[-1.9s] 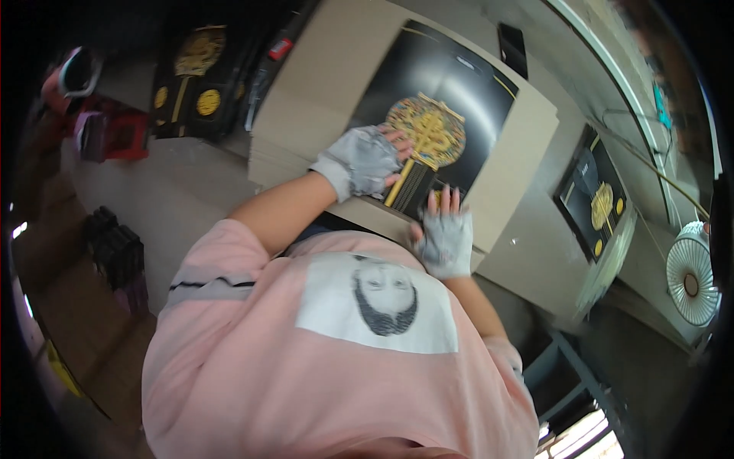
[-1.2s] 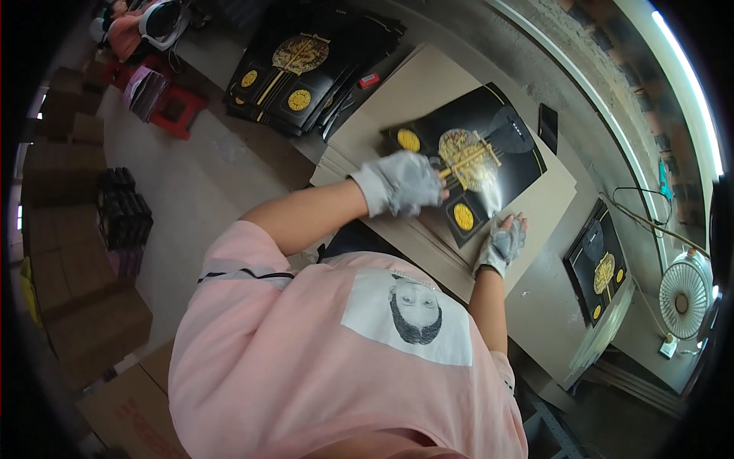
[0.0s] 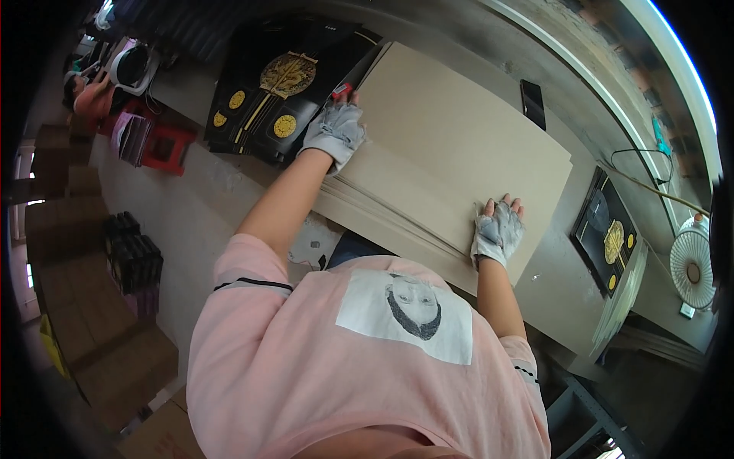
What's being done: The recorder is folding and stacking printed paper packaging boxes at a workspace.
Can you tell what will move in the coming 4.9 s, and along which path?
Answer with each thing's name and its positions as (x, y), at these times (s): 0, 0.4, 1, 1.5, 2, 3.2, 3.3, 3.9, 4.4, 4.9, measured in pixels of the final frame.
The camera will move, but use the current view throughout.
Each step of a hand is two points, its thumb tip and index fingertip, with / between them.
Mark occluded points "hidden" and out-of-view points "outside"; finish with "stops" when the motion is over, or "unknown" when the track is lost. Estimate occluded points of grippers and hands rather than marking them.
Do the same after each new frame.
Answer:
black and gold printed paper box sleeve: (447, 147) (453, 149) (476, 168) (474, 173) (474, 175) (468, 179) (468, 180) (475, 170) (477, 160) (471, 161)
left hand: (357, 125)/(356, 95) (360, 111)/(346, 88) (441, 162)/(442, 116) unknown
right hand: (489, 204)/(508, 197) (486, 202)/(506, 195) (484, 202)/(506, 195) (458, 176)/(455, 181) (437, 171)/(443, 171) (411, 196)/(423, 169) (410, 197)/(422, 170) (408, 200)/(421, 172) (404, 210)/(416, 182) (406, 207)/(420, 178)

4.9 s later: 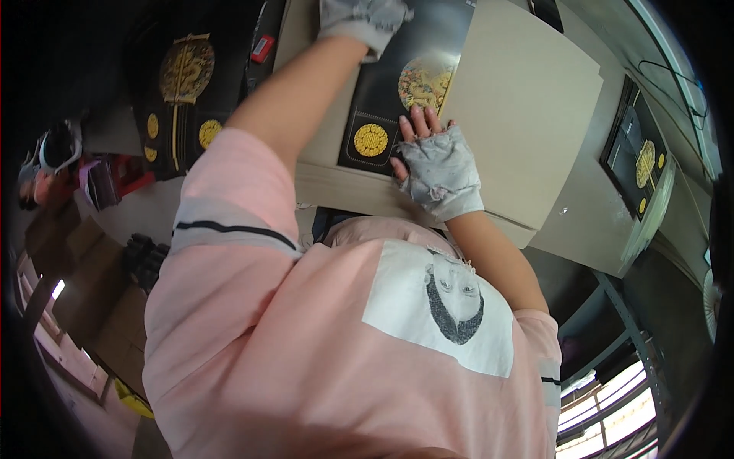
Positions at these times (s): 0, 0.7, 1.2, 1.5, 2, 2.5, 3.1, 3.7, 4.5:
black and gold printed paper box sleeve: (473, 98) (476, 99) (458, 93) (459, 94) (458, 95) (464, 106) (432, 95) stops
left hand: outside (367, 80)/(326, 46) (338, 75)/(311, 51) (328, 71)/(314, 54) (342, 85)/(323, 63) (371, 96)/(381, 66) (365, 101)/(379, 71) (392, 118)/(389, 72) (388, 115)/(383, 70)
right hand: (397, 162)/(406, 120) (394, 154)/(407, 112) (547, 161)/(556, 158) (551, 151)/(552, 152) (554, 153)/(564, 146) (542, 163)/(553, 149) (436, 150)/(453, 106) (430, 152)/(448, 109) (430, 153)/(444, 111)

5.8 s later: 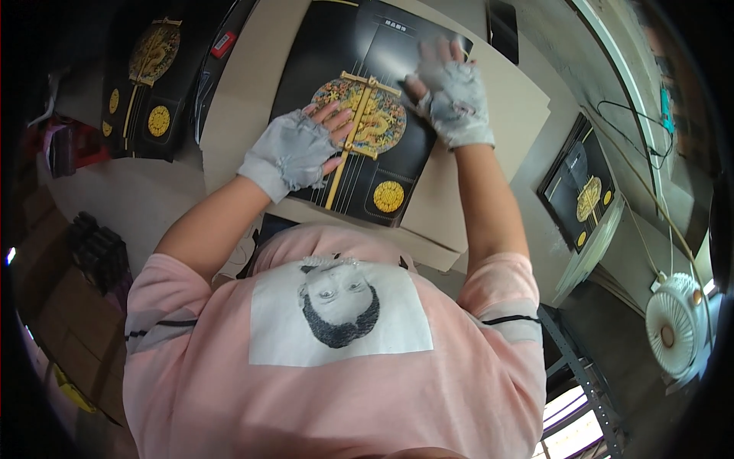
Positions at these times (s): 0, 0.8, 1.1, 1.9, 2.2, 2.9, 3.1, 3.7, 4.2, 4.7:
black and gold printed paper box sleeve: (362, 112) (362, 116) (366, 122) (363, 115) (364, 112) (360, 113) (358, 114) (357, 121) (339, 104) (151, 53)
right hand: (410, 80)/(426, 46) (390, 104)/(409, 62) (345, 238)/(355, 187) (428, 30)/(448, 4) (422, 28)/outside (424, 11)/outside (405, 65)/(430, 27) (421, 209)/(442, 182) (457, 152)/(481, 144) (454, 151)/(479, 142)

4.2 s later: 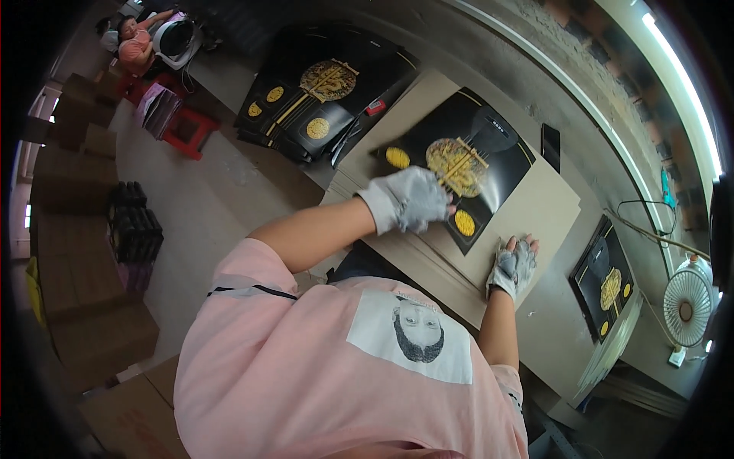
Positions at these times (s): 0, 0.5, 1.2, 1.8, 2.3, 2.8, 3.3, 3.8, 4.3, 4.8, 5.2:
black and gold printed paper box sleeve: (459, 166) (326, 81) (333, 87) (333, 78) stops
black and gold printed paper box sleeve: (522, 212) (522, 212) (522, 212) (469, 183) (486, 188) (484, 200) (487, 208) (483, 208) (476, 208) (476, 208) (483, 206)
left hand: (425, 218)/(444, 209) (304, 130)/(314, 112) (301, 143)/(307, 127) (391, 143)/(377, 118) (438, 174)/(443, 115) (460, 186)/(471, 153) (457, 185)/(469, 153) (377, 127)/(373, 118) (427, 203)/(425, 163) (428, 209)/(427, 166) (418, 199)/(416, 160)

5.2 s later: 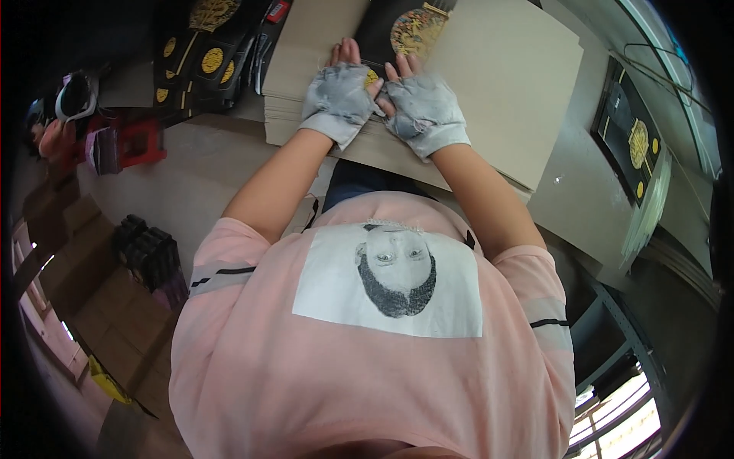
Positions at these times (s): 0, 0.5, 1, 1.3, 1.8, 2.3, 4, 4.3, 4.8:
left hand: (374, 81)/(350, 41) (378, 42)/(353, 9) outside outside (343, 86)/(322, 54) (367, 32)/(334, 9) (371, 78)/(377, 50) (374, 119)/(377, 65) (375, 131)/(389, 74)
right hand: (384, 101)/(391, 65) (384, 107)/(393, 71) (383, 117)/(392, 82) (382, 116)/(392, 79) (385, 106)/(395, 69) (387, 101)/(401, 66) (538, 136)/(548, 137) (540, 135)/(551, 135) (420, 77)/(434, 85)

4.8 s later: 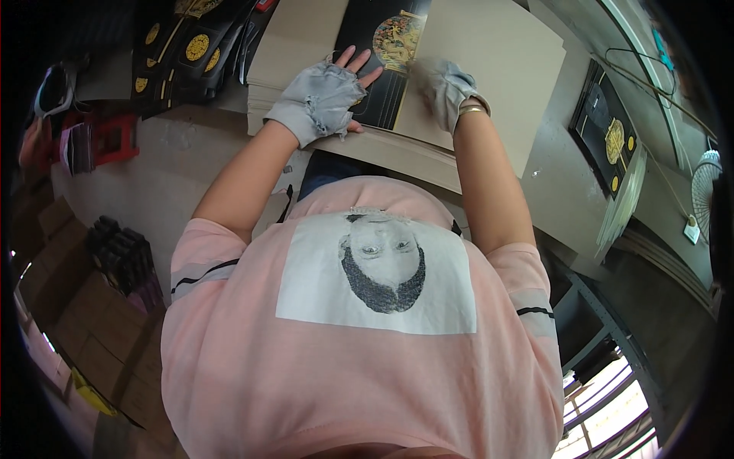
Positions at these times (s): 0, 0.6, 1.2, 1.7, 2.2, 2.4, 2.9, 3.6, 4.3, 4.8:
black and gold printed paper box sleeve: (447, 63) (449, 65) (447, 60) (444, 58) (445, 60) (443, 58) (446, 60) (426, 57) (432, 57) (449, 63)
left hand: (360, 124)/(377, 67) (358, 124)/(378, 79) (351, 114)/(361, 70) (364, 26)/outside outside outside (331, 105)/(313, 67) (313, 18)/(296, 12) (316, 15)/(313, 7) (355, 40)/(356, 12)
right hand: (407, 72)/(420, 80) (401, 69)/(404, 79) (360, 94)/(372, 58) (356, 102)/(372, 66) (353, 110)/(372, 74) (354, 107)/(374, 70) (358, 96)/(378, 59) (519, 122)/(532, 126) (511, 111)/(526, 120) (527, 121)/(538, 118)

